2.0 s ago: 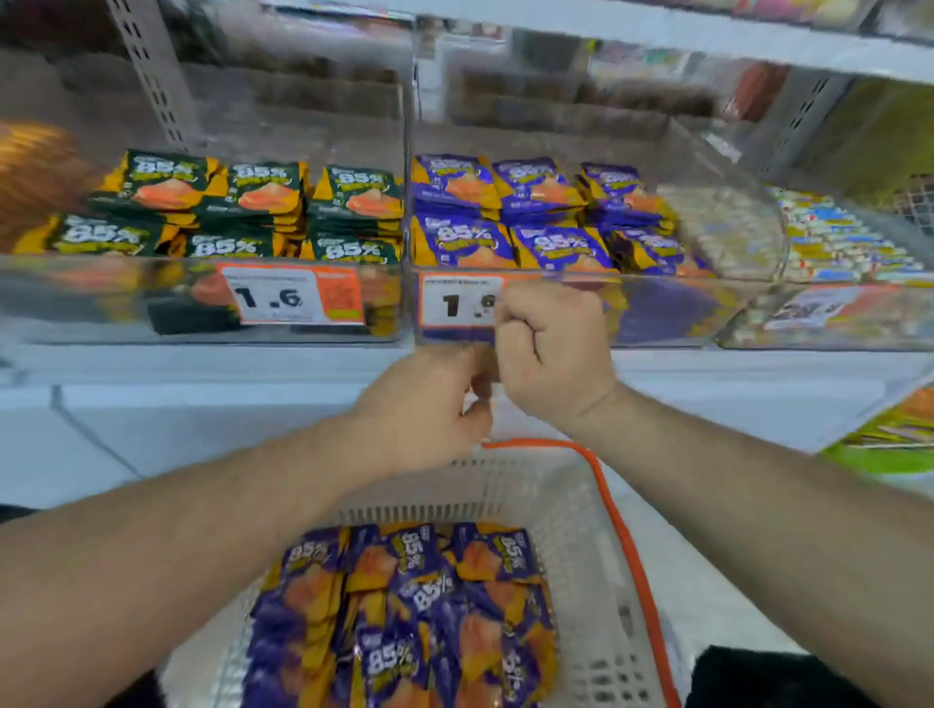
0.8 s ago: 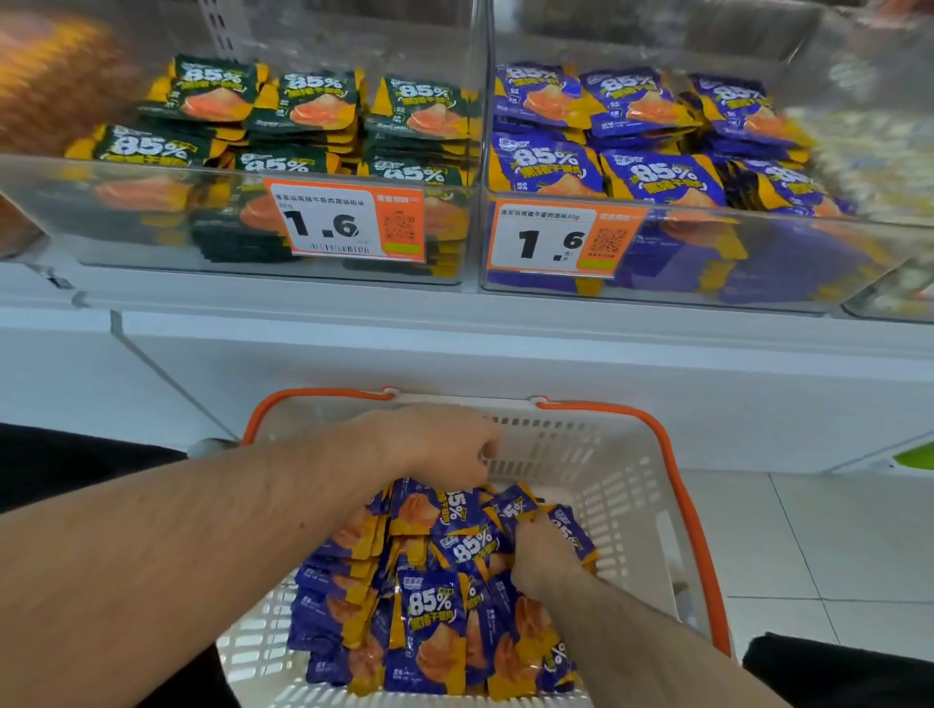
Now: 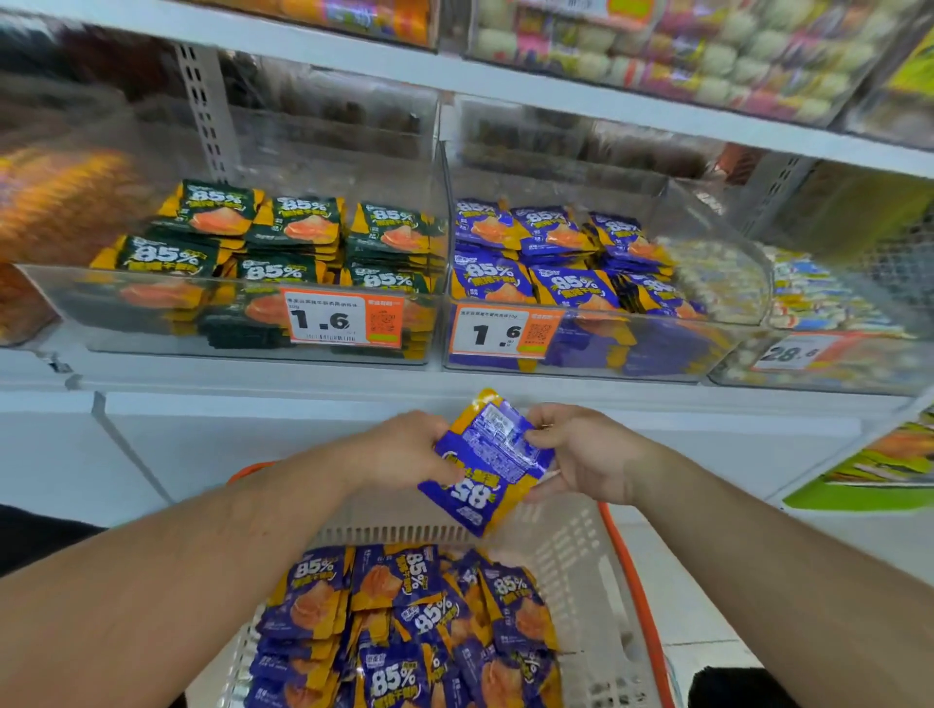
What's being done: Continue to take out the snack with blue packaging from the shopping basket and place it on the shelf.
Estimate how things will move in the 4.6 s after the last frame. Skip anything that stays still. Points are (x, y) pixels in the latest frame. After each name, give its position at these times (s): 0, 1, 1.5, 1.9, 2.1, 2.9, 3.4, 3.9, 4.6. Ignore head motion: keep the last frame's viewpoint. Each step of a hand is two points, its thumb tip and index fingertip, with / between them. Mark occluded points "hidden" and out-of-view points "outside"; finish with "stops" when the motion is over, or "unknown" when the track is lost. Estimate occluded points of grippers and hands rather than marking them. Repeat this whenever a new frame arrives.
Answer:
blue and yellow snack packet: (486, 463) (556, 247) (489, 280) stops
blue and yellow snack packet: hidden hidden hidden hidden hidden (510, 589) (514, 543) (510, 496) (618, 239)
left hand: (455, 481)/(460, 465) (440, 350)/(437, 268) (432, 362)/(456, 297) (435, 367)/(455, 300) (456, 390)/(475, 337) (437, 544)/(448, 539) (446, 523)/(461, 500) (486, 486)/(485, 471) (479, 388)/(484, 277)
right hand: (523, 444)/(516, 438) (569, 253)/(566, 225) (490, 273)/(517, 277) (490, 282)/(490, 281) (512, 243)/(509, 226) (468, 628)/(502, 623) (529, 527)/(522, 524) (526, 471)/(530, 477) (654, 239)/(654, 207)

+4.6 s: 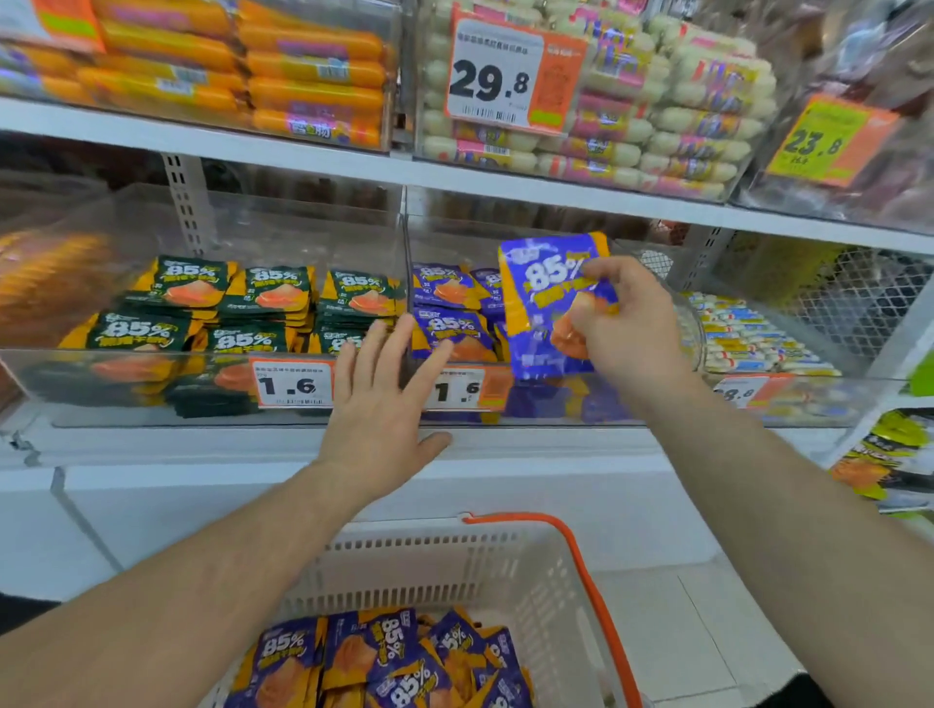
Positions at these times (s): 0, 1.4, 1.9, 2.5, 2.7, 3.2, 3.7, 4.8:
blue and yellow snack packet: (556, 304) (535, 339) stops
blue and yellow snack packet: outside outside outside (463, 551) (497, 533) (569, 320) (599, 339) (613, 342)
left hand: (444, 443)/(441, 339) (406, 611)/(414, 621) (413, 615)/(427, 616) (422, 548)/(429, 531) (431, 497)/(463, 489) (494, 401)/(484, 321) (449, 436)/(471, 353) (405, 600)/(428, 572)
right hand: (588, 301)/(584, 275) (450, 567)/(457, 581) outside (471, 526)/(476, 534) (461, 514)/(482, 498) (531, 363)/(568, 309) (591, 343)/(592, 350) (450, 513)/(455, 524)

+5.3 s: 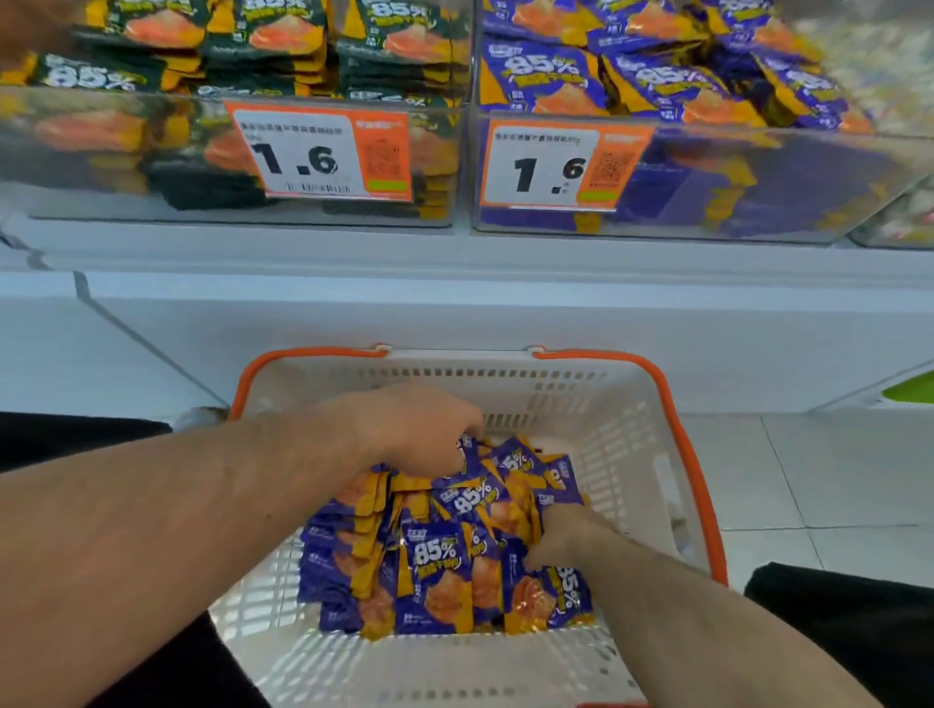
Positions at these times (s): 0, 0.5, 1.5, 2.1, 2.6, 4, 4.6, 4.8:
blue and yellow snack packet: (556, 521) (546, 523) (655, 144) outside outside (532, 8) stops
blue and yellow snack packet: hidden hidden hidden hidden hidden (548, 546) (501, 407) (518, 372)
left hand: (464, 451)/(486, 427) (484, 458)/(494, 423) (610, 215)/(600, 186) (482, 41)/outside (483, 46)/outside (479, 434)/(491, 440) (514, 361)/(522, 390) (490, 349)/(506, 351)
right hand: (526, 568)/(547, 553) (555, 510)/(550, 517) (634, 231)/(691, 97) outside (507, 3)/outside (549, 523)/(549, 546) (505, 401)/(507, 414) (538, 382)/(536, 354)

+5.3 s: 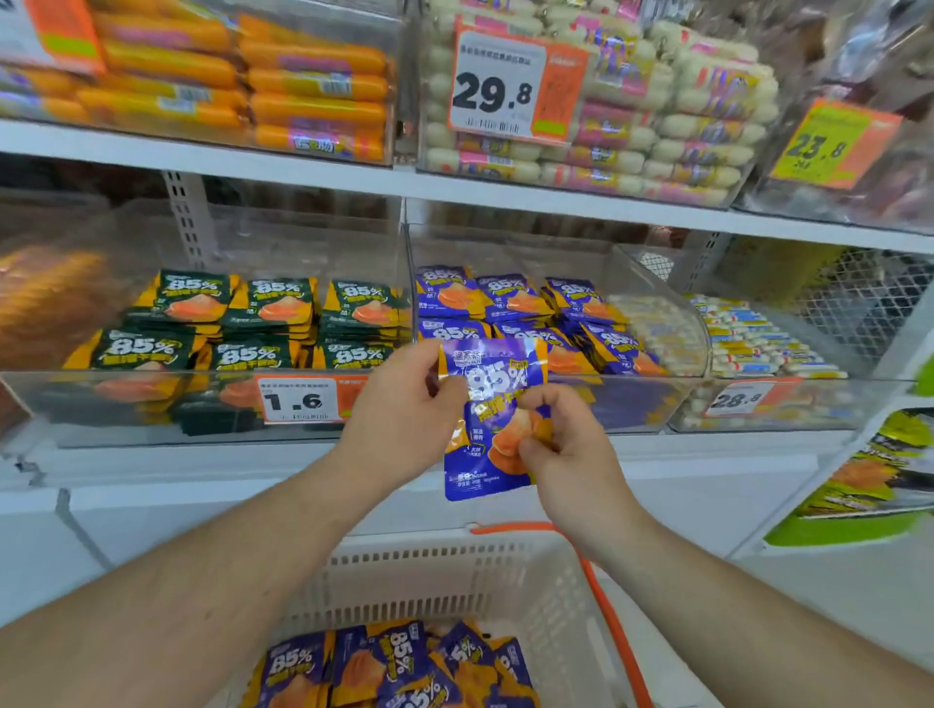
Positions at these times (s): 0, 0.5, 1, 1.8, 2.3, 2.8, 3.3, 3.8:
blue and yellow snack packet: (493, 415) (541, 285) (506, 298) (508, 296) (518, 296) stops
blue and yellow snack packet: outside outside outside outside outside outside outside (453, 557)
left hand: (460, 379)/(468, 372) (442, 336)/(433, 285) (448, 335)/(436, 282) (450, 325)/(439, 279) (449, 533)/(471, 494) (437, 621)/(458, 584) (426, 635)/(443, 606) (490, 620)/(485, 592)
right hand: (527, 444)/(518, 414) (557, 279)/(547, 273) (504, 293)/(521, 283) (530, 276)/(535, 268) (488, 452)/(484, 459) outside (513, 686)/(510, 699) (465, 543)/(459, 555)

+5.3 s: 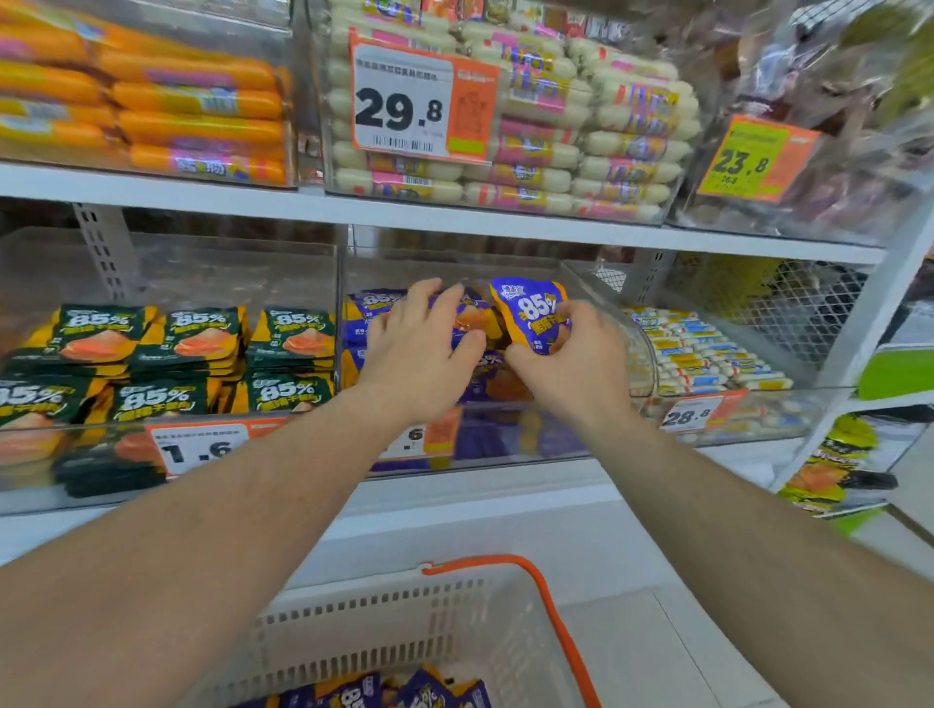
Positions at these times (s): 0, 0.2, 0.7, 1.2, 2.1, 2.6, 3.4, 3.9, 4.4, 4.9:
blue and yellow snack packet: (531, 314) (526, 295) (508, 306) (511, 307) (534, 317) stops
blue and yellow snack packet: outside outside outside outside outside outside (401, 695) (403, 563) (434, 344) (388, 371)
left hand: (480, 326)/(460, 282) (466, 338)/(425, 303) (467, 342)/(431, 310) (471, 344)/(434, 311) (399, 579)/(389, 542) (371, 681)/(384, 647) (341, 660)/(345, 630) (363, 549)/(364, 553) (340, 412)/(348, 371) (339, 461)/(354, 398)
right hand: (508, 346)/(547, 319) (511, 312)/(551, 289) (510, 315)/(527, 321) (498, 315)/(526, 315) (402, 493)/(409, 514) outside (433, 680)/(430, 685) (435, 533)/(439, 499) (451, 350)/(469, 304) (395, 380)/(400, 369)

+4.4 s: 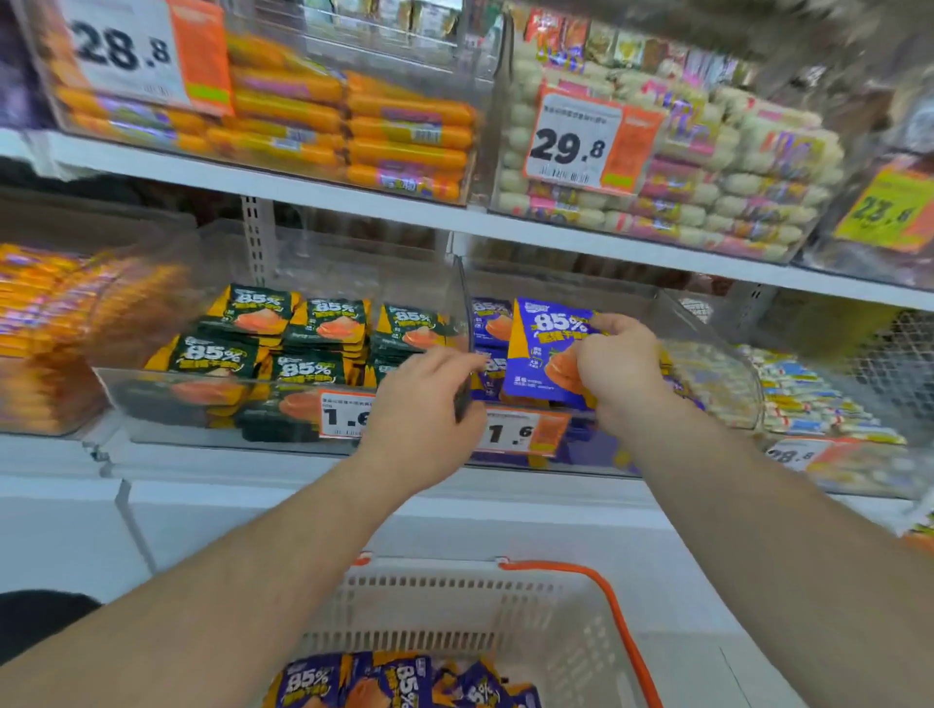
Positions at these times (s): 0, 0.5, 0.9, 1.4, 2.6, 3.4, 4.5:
blue and yellow snack packet: (550, 352) (498, 372) (507, 376) stops
blue and yellow snack packet: hidden hidden hidden outside (475, 606) (574, 418) (570, 374)
left hand: (473, 400)/(479, 366) (461, 443)/(477, 391) (459, 518)/(479, 516) (422, 678)/(429, 670) (461, 582)/(433, 581) (551, 431)/(553, 418) (489, 461)/(491, 367)
right hand: (567, 360)/(585, 320) (506, 381)/(507, 371) (498, 433)/(499, 437) outside (499, 603)/(479, 595) (537, 449)/(585, 411) (553, 376)/(582, 379)

